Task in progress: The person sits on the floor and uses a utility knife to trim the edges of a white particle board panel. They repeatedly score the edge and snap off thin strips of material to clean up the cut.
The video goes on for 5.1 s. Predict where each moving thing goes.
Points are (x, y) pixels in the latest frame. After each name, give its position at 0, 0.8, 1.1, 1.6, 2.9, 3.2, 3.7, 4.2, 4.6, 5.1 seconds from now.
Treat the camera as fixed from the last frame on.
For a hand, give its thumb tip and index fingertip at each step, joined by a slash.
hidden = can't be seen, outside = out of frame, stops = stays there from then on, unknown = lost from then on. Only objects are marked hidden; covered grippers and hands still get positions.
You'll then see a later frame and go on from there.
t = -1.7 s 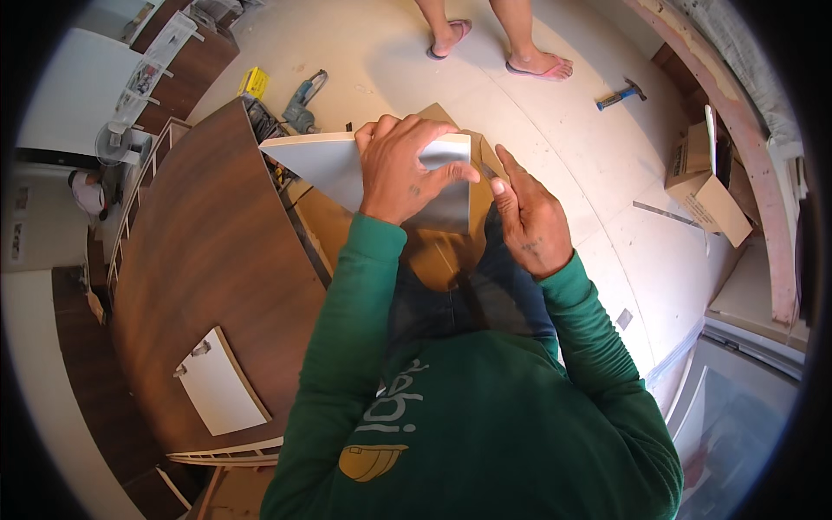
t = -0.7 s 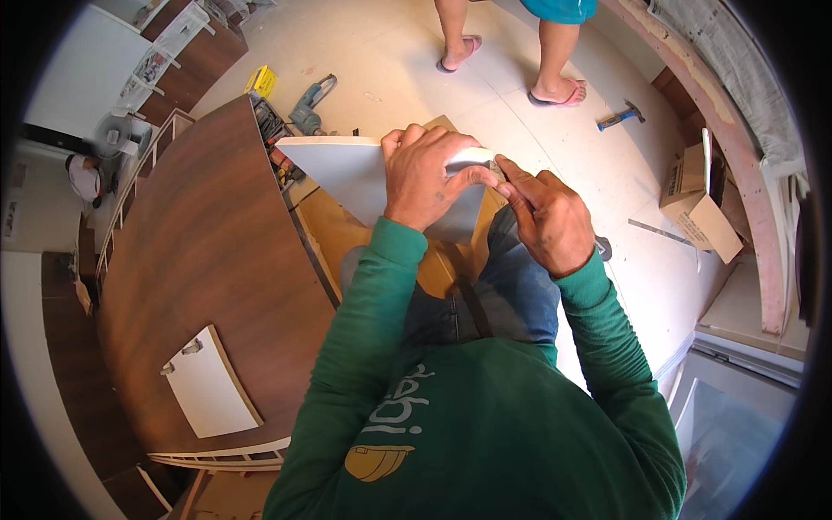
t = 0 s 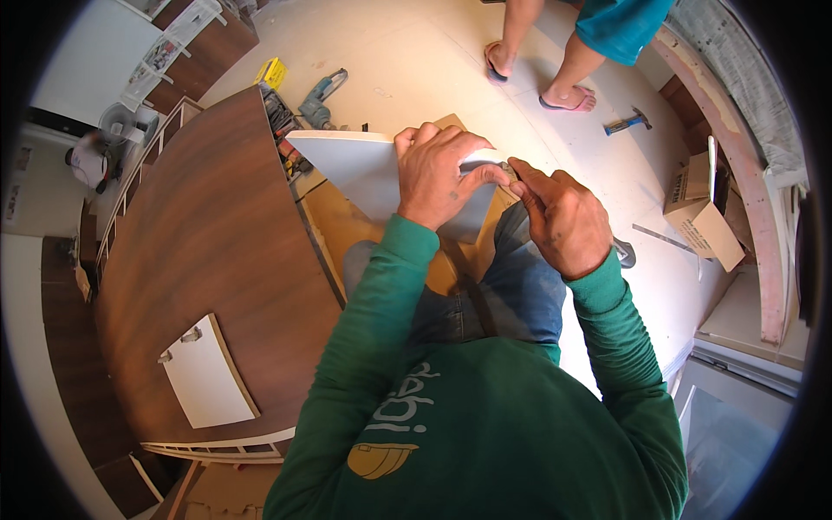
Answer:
white laminated panel with hinges: (377, 179) (387, 188) (386, 183) (389, 185) (384, 198) (380, 204) (381, 204) (381, 205) (377, 211) (389, 207)
black utility knife: (516, 182) (536, 174) (540, 174) (542, 189) (575, 230) (588, 193) (566, 242) (578, 212) (594, 170) (541, 229)
left hand: (513, 182)/(483, 149) (519, 173)/(498, 155) (522, 177)/(502, 159) (524, 184)/(502, 166) (507, 215)/(478, 189) (506, 224)/(475, 196) (510, 240)/(472, 200) (509, 239)/(471, 210) (501, 245)/(466, 214) (480, 228)/(472, 201)
right hand: (519, 189)/(519, 163) (530, 176)/(524, 154) (540, 176)/(531, 154) (535, 190)/(529, 170) (524, 222)/(518, 204) (527, 213)/(522, 202) (518, 237)/(509, 211) (530, 234)/(513, 218) (522, 230)/(513, 217) (522, 237)/(529, 205)

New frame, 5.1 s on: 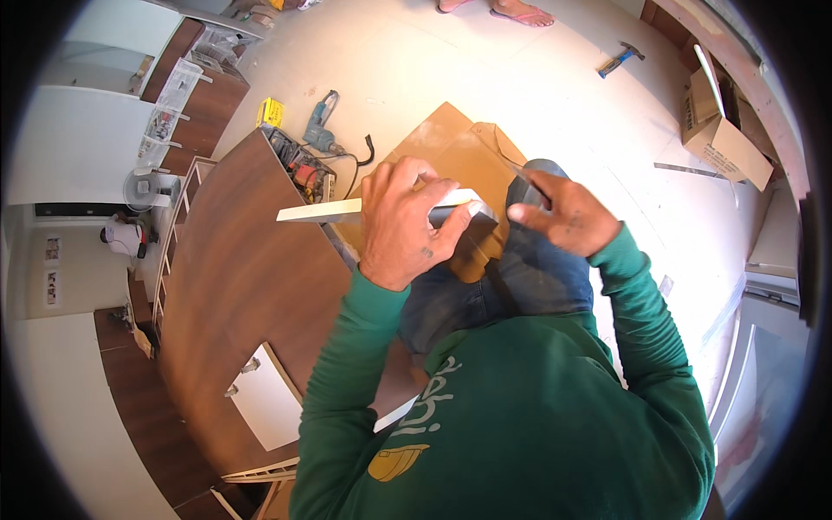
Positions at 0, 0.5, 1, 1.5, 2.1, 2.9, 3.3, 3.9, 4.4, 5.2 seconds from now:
white laminated panel with hinges: (374, 212) (361, 205) (371, 200) (382, 195) (383, 209) (411, 185) (409, 177) (398, 182) (394, 190) (379, 240)
black utility knife: (536, 192) (497, 188) (488, 186) hidden hidden (521, 174) (520, 165) (516, 163) (510, 168) (496, 267)
thin white edge banding strip: (348, 207) (350, 201) (372, 192) (386, 186) (216, 179) (283, 468) (400, 447) hidden hidden hidden
left hand: (467, 209)/(452, 185) (462, 199)/(450, 197) (455, 186)/(454, 179) (442, 176)/(426, 177) (149, 195)/(156, 201) (232, 481)/(242, 471) (342, 469)/(359, 467) (345, 443)/(340, 442) (297, 184)/(303, 169) (311, 196)/(312, 197)
right hand: (516, 206)/(519, 172) (458, 209)/(462, 198) (451, 199)/(456, 190) (448, 199)/(461, 191) (457, 205)/(466, 194) (487, 139)/(504, 150) (483, 128)/(508, 138) (480, 151)/(504, 163) (476, 170)/(490, 168) (464, 279)/(469, 257)

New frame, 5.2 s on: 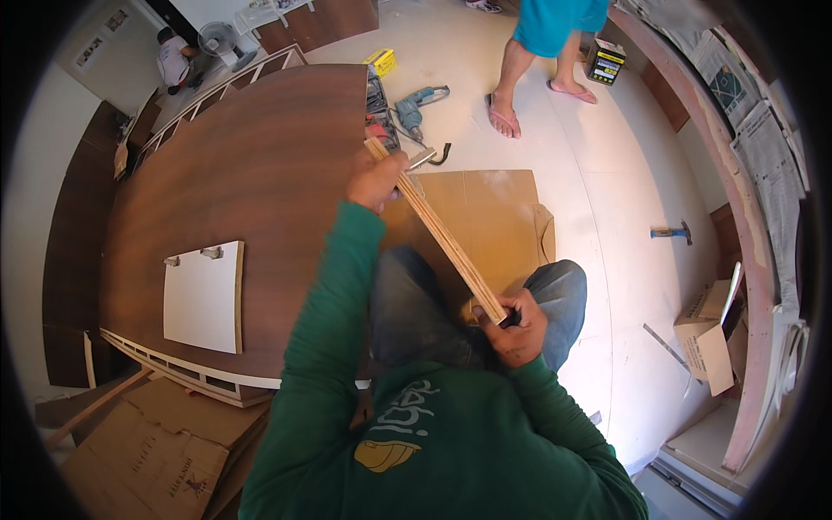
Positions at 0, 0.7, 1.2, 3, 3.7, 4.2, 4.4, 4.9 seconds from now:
white laminated panel with hinges: (435, 234) (426, 184) (442, 197) (454, 213) stops
black utility knife: (510, 318) (559, 327) (522, 354) (528, 243) stops
left hand: (407, 157)/(401, 158) (441, 136)/(441, 121) (434, 158)/(465, 134) (524, 225)/(521, 195) stops
right hand: (478, 311)/(495, 298) (576, 288)/(554, 287) (549, 311)/(529, 311) (527, 243)/(536, 216) (528, 248)/(535, 219) (530, 248)/(537, 218) stops

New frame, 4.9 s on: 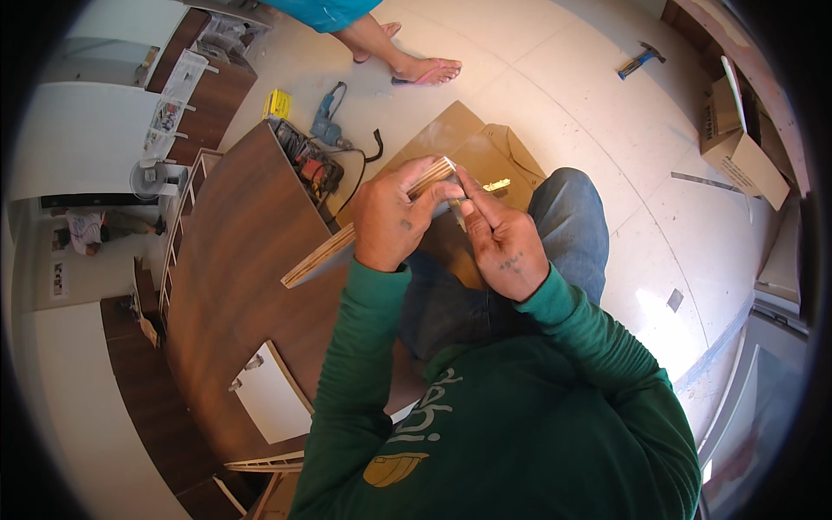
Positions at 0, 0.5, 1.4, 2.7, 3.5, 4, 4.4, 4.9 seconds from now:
white laminated panel with hinges: (374, 226) (376, 235) (377, 244) (384, 254) (381, 251) (387, 247) (388, 233) (398, 225)
black utility knife: (468, 205) (470, 206) (475, 212) (558, 255) (510, 179) (508, 183) (496, 159) (567, 201)
thin white edge banding strip: hidden hidden hidden hidden hidden hidden (466, 169) (508, 169)
left hand: (455, 186)/(432, 161) (458, 189)/(440, 167) (456, 193)/(445, 171) (464, 212)/(457, 184) (454, 213)/(451, 183) (453, 212)/(447, 181) (445, 200)/(438, 172) (452, 193)/(425, 182)
right hand: (466, 208)/(461, 167) (470, 215)/(466, 178) (473, 222)/(473, 182) (510, 211)/(488, 197) (468, 201)/(473, 178) (470, 184)/(469, 191) (466, 165)/(470, 173) (550, 150)/(548, 166)

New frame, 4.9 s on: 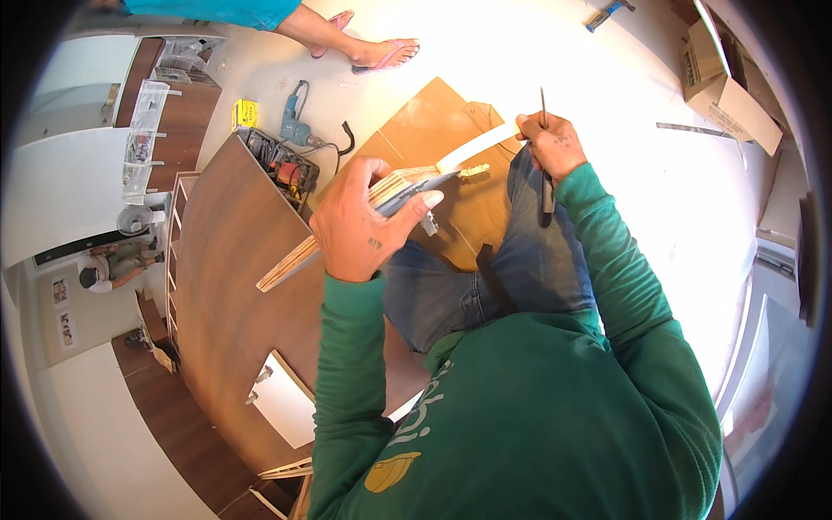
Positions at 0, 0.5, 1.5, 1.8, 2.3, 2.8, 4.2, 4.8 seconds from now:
white laminated panel with hinges: (364, 227) (359, 211) (353, 204) (351, 205) (352, 223) (356, 216) (319, 209) (356, 193)
black utility knife: (546, 169) (500, 123) (519, 97) (617, 96) (601, 92) (598, 93) (446, 107) (465, 95)
thin white edge banding strip: (478, 144) (455, 138) (469, 134) (557, 129) (532, 131) (527, 128) (306, 75) (313, 51)
left hand: (414, 184)/(385, 177) (403, 147)/(375, 155) (403, 151)/(375, 164) (403, 151)/(375, 168) (416, 173)/(391, 191) (414, 167)/(391, 182) (373, 122)/(379, 123) (382, 81)/(375, 84)
right hand: (520, 118)/(521, 135) (481, 119)/(471, 122) (494, 99)/(510, 98) (597, 101)/(612, 102) (581, 94)/(593, 92) (567, 87)/(582, 91) (392, 105)/(400, 98) (424, 89)/(415, 67)

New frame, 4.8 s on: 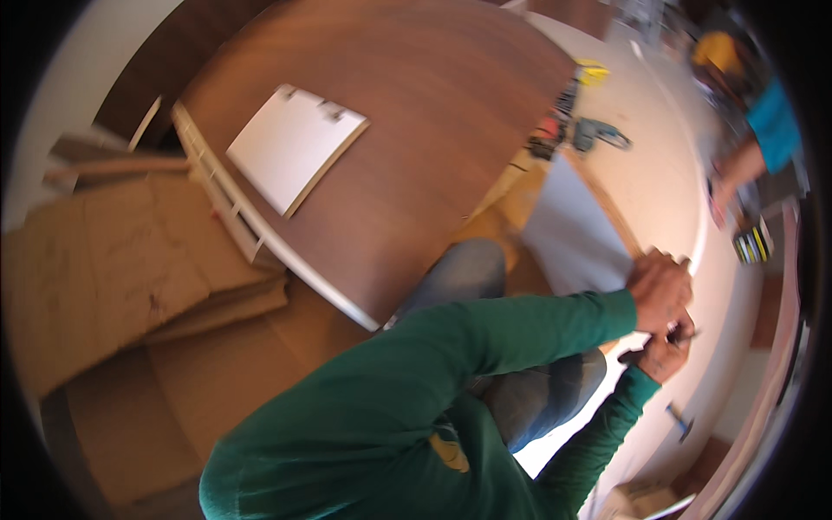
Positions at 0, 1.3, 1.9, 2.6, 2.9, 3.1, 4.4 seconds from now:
white laminated panel with hinges: (582, 244) (599, 248) (597, 251) (553, 280) (557, 278) (581, 261) (613, 259)
black utility knife: (657, 346) (670, 337) (671, 339) (608, 389) (623, 400) (621, 427) (565, 415)
thin white edge banding strip: (702, 227) (315, 320) hidden hidden hidden hidden hidden
left hand: (682, 297)/(679, 288) (360, 382)/(358, 383) (393, 330)/(387, 328) (557, 219)/(553, 223) (568, 206)/(566, 209) (624, 195)/(620, 198) (605, 273)/(624, 285)
right hand: (663, 315)/(678, 307) (679, 290)/(676, 298) (679, 295)/(674, 308) (596, 359)/(603, 357) (632, 367)/(625, 363) (642, 396)/(632, 394) (601, 409)/(598, 389)

